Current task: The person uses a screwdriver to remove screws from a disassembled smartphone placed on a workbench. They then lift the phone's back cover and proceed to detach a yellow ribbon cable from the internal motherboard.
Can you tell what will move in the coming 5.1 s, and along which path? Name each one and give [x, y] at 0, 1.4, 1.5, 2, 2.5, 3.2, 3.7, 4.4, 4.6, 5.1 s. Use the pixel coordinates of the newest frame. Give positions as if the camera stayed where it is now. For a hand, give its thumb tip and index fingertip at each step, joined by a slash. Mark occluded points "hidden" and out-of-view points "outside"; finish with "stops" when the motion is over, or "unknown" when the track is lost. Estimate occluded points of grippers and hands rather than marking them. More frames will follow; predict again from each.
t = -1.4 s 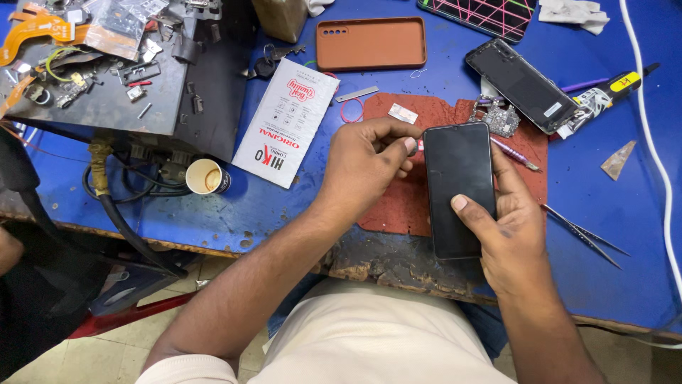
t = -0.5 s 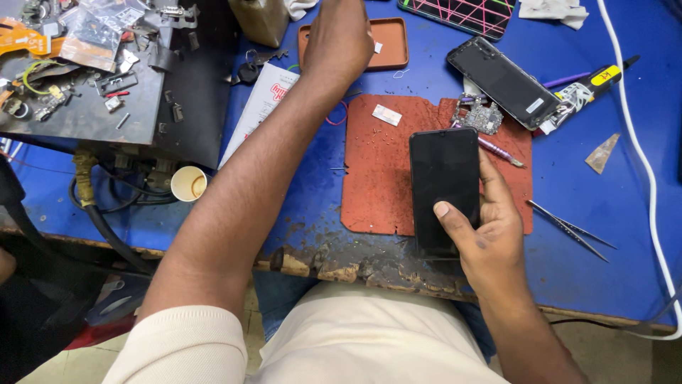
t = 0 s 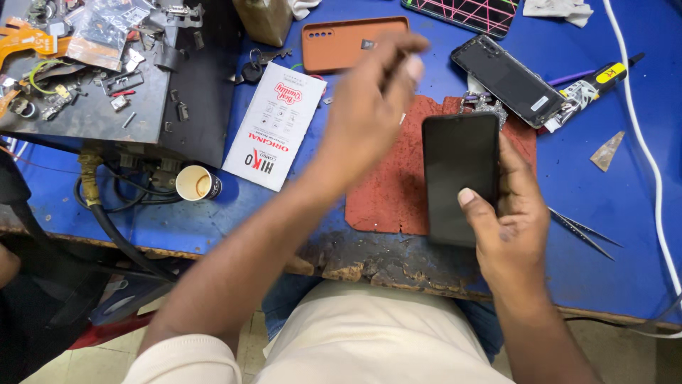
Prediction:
black smartphone: [461, 179] [417, 155] [417, 158] [411, 157] [414, 157] [422, 159] [440, 165] [453, 173] [484, 168] [432, 151]
left hand: [413, 65]/[419, 46] [421, 123]/[393, 116] [425, 129]/[395, 121] [429, 140]/[395, 124] [428, 146]/[408, 128] [446, 181]/[433, 131] [444, 196]/[462, 143] [461, 208]/[498, 164] [470, 207]/[454, 127] [400, 128]/[378, 116]
right hand: [457, 189]/[489, 131] [457, 203]/[483, 158] [454, 204]/[476, 161] [449, 190]/[449, 180] [430, 171]/[443, 176] [436, 150]/[442, 136] [470, 173]/[469, 157] [468, 182]/[479, 154] [465, 164]/[473, 144] [459, 175]/[461, 164]

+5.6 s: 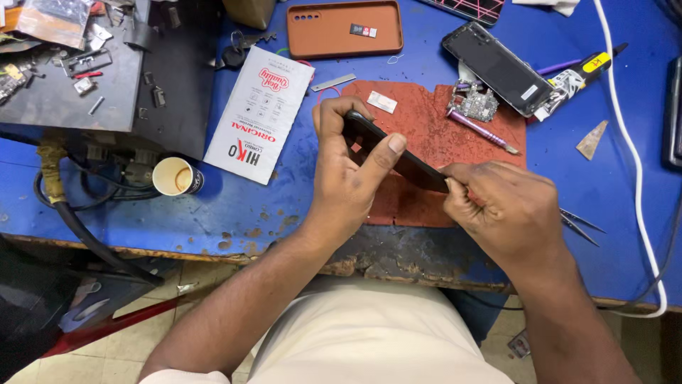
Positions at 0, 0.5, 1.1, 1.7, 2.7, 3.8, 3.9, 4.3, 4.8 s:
black smartphone: [396, 153] [401, 154] [390, 145] [391, 148] [374, 164] [370, 154] [374, 138] [431, 133] [432, 113]
phone rear frame cover: hidden hidden hidden hidden [377, 164] [452, 85] [453, 82] [448, 50] [448, 50]
yellow ribbon cable marked 1: hidden hidden hidden hidden [365, 172] [361, 149] [362, 137] [424, 164] [427, 140]
yellow ribbon cable marked 2: hidden hidden hidden hidden [367, 158] [370, 160] [370, 150] [436, 156] [439, 133]
left hand: [403, 138]/[370, 121] [404, 163]/[382, 122] [416, 158]/[385, 130] [430, 175]/[393, 130] [376, 196]/[329, 98] [333, 163]/[324, 140] [343, 171]/[325, 140] [427, 154]/[430, 134] [437, 125]/[444, 121]
right hand: [454, 179]/[452, 173] [431, 162]/[431, 156] [394, 144]/[403, 134] [395, 147]/[409, 140] [407, 217]/[396, 163] [460, 128]/[491, 66] [460, 109]/[481, 62] [465, 116]/[478, 51] [474, 85]/[483, 50]

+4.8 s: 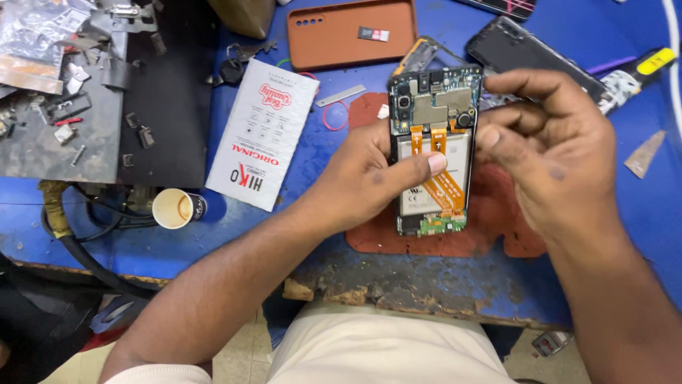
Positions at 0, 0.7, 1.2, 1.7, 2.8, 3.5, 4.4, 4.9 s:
black smartphone: [434, 150] [419, 154] [420, 154] [418, 155] [436, 156] [435, 157] [433, 169] [426, 163]
yellow ribbon cable marked 1: [428, 181] [408, 181] [409, 179] [409, 182] [431, 181] [430, 184] [423, 194] [418, 189]
yellow ribbon cable marked 2: [442, 174] [424, 176] [424, 175] [423, 176] [440, 173] [440, 177] [438, 190] [431, 186]
left hand: [439, 164]/[450, 155] [408, 132]/[428, 150] [411, 127]/[432, 145] [412, 140]/[427, 148] [432, 164]/[427, 164] [430, 166]/[430, 161] [413, 143]/[429, 163] [404, 131]/[420, 154]
right hand: [483, 122]/[497, 77] [463, 154]/[475, 96] [458, 151]/[471, 92] [456, 154]/[472, 94] [459, 148]/[467, 131] [459, 142]/[470, 132] [443, 162]/[459, 137] [466, 140]/[480, 119]

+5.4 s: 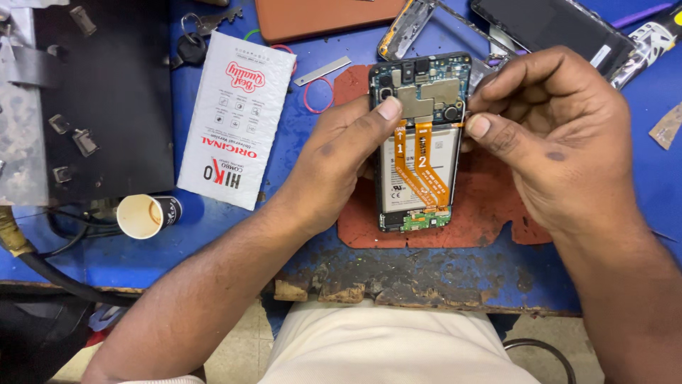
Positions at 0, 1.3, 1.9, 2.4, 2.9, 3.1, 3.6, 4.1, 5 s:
black smartphone: [419, 142] [417, 146] [439, 137] [449, 128] [444, 122] [419, 123] [388, 109] [386, 109] [437, 130]
yellow ribbon cable marked 1: [407, 173] [409, 182] [435, 165] [442, 165] [441, 162] [432, 181] [418, 211] [417, 211] [429, 170]
yellow ribbon cable marked 2: [424, 170] [425, 172] hidden hidden [458, 127] [431, 144] [399, 141] [396, 141] [448, 161]
left hand: [388, 103]/[420, 121] [386, 102]/[409, 131] [406, 113]/[430, 142] [431, 126]/[450, 125] [413, 113]/[432, 127] [376, 88]/[413, 108] [334, 61]/[387, 90] [329, 59]/[384, 85] [399, 110]/[422, 128]
right hand: [473, 118]/[497, 90] [476, 117]/[497, 90] [438, 138]/[449, 120] [449, 138]/[472, 118] [454, 149]/[477, 133] [450, 203]/[467, 185] [447, 251]/[435, 227] [447, 249]/[442, 230] [465, 128]/[479, 118]

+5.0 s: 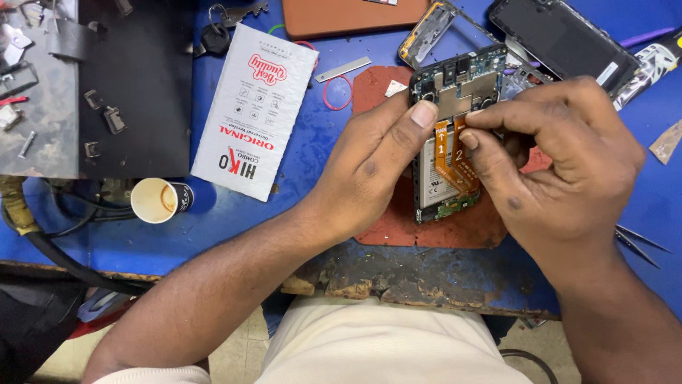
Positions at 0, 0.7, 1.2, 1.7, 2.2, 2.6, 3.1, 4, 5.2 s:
black smartphone: [453, 132] [460, 129] [445, 120] [443, 105] [436, 117] [430, 110] [417, 100] [420, 101] [409, 96]
yellow ribbon cable marked 1: [443, 169] [448, 164] [437, 156] [431, 141] [424, 150] [420, 143] [429, 130] [437, 148] [466, 214]
yellow ribbon cable marked 2: [459, 162] [461, 159] [452, 147] [446, 126] [445, 144] [433, 129] [401, 141] [409, 150] [483, 193]
left hand: [422, 111]/[437, 132] [433, 133]/[451, 113] [416, 95]/[430, 108] [412, 105]/[429, 89] [406, 82]/[431, 99] [394, 73]/[419, 98] [368, 58]/[414, 55] [383, 84]/[416, 63] [374, 70]/[407, 54]
right hand: [475, 134]/[490, 124] [479, 131]/[502, 127] [460, 158]/[486, 144] [436, 160]/[454, 125] [426, 160]/[454, 89] [424, 167]/[432, 133] [427, 176]/[430, 152] [449, 165]/[440, 121] [423, 184]/[426, 171]

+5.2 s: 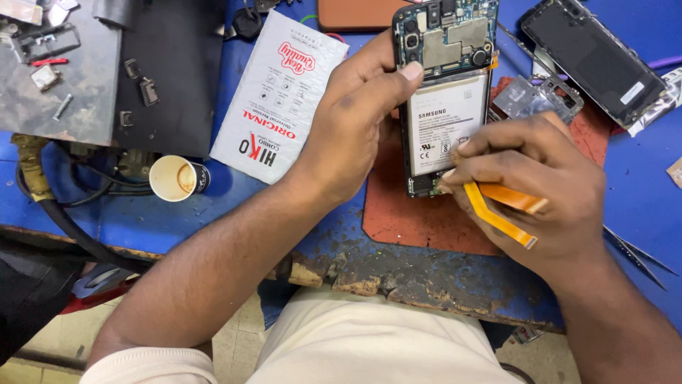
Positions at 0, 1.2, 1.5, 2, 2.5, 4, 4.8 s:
black smartphone: [445, 96] [442, 96] [444, 98] [443, 98] [443, 97] [453, 124] [466, 190]
yellow ribbon cable marked 1: [490, 217] [460, 237] [455, 239] [457, 239] [460, 238] [441, 149] [460, 203]
yellow ribbon cable marked 2: [509, 197] [473, 248] hidden hidden hidden [463, 149] [473, 203]
left hand: [415, 67]/[448, 55] [408, 69]/[436, 65] [413, 68]/[441, 64] [410, 70]/[439, 67] [409, 72]/[438, 66] [432, 92]/[458, 80] [450, 135]/[455, 111]
right hand: [448, 185]/[454, 172] [444, 204]/[436, 194] [439, 204]/[433, 195] [440, 204]/[434, 195] [440, 203]/[432, 193] [513, 157]/[543, 123] [619, 124]/[632, 114]

